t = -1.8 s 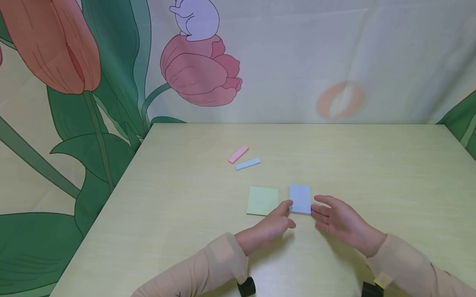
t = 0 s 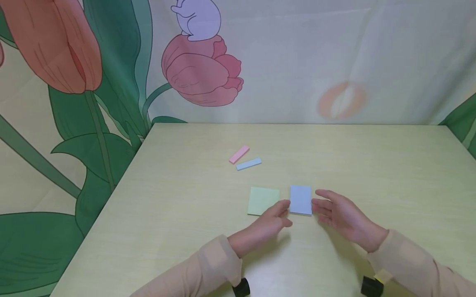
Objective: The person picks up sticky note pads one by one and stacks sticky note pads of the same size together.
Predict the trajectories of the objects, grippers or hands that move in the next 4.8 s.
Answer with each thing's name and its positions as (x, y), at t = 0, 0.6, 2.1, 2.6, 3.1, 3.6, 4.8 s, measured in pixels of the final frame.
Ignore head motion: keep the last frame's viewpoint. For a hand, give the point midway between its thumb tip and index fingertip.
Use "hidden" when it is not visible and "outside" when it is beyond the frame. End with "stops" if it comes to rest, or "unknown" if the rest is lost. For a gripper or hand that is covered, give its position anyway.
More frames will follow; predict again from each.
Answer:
left hand: (279, 203) (269, 191) (240, 170) (236, 166) (233, 165) unknown
right hand: (305, 186) (298, 178) (275, 168) (272, 164) (267, 159) (263, 156) (250, 154)

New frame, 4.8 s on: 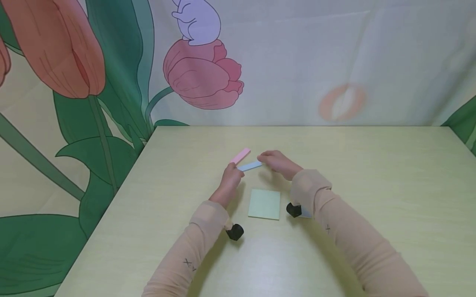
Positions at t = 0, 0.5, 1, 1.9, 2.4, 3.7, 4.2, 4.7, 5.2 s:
narrow light blue sticky note pad: (250, 166) (251, 167) (256, 170) (262, 174) (263, 175) (259, 178) (258, 179) (255, 180) (248, 182)
left hand: (236, 168) (236, 167) (238, 167) (243, 169) (243, 167) (242, 178) (241, 180) (240, 184) (235, 189)
right hand: (251, 156) (252, 158) (258, 160) (266, 162) (267, 162) (260, 167) stops

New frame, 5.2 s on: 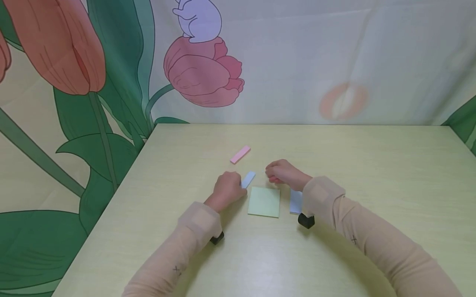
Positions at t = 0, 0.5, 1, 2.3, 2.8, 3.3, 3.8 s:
narrow light blue sticky note pad: (248, 181) (243, 186) (240, 190) (238, 194) stops
left hand: (235, 187) (232, 191) (231, 195) (225, 171) (227, 164) stops
right hand: (258, 169) (258, 169) (258, 169) (261, 177) (256, 188) (255, 197) (260, 199)

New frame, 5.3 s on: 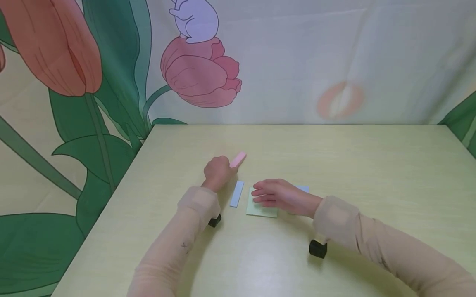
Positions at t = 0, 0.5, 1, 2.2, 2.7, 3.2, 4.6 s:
narrow pink sticky note pad: (237, 161) (237, 164) (237, 170) (234, 189) (234, 190) stops
left hand: (228, 168) (227, 173) (227, 179) (224, 198) (226, 197) (228, 179) (231, 182)
right hand: (249, 183) (244, 180) (239, 177) unknown

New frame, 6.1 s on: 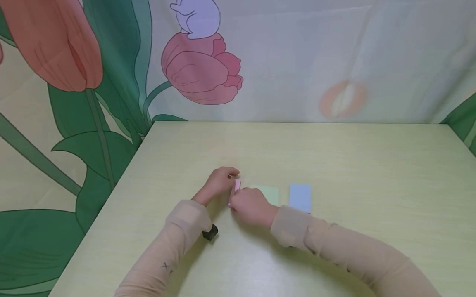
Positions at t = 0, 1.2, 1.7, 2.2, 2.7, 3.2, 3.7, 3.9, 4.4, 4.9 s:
right hand: (232, 199) (226, 224) (222, 218) (221, 212) (233, 178) (234, 178) (235, 177) (237, 175) (237, 173) (249, 169)

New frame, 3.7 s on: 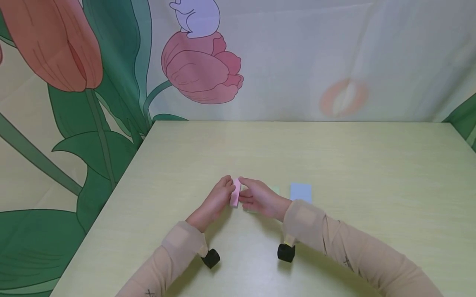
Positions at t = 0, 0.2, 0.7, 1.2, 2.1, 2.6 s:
left hand: (228, 176) (228, 174) (229, 173) (228, 174) (223, 184) (225, 188)
right hand: (235, 177) (237, 175) (238, 172) (250, 168) (301, 176) (308, 181)

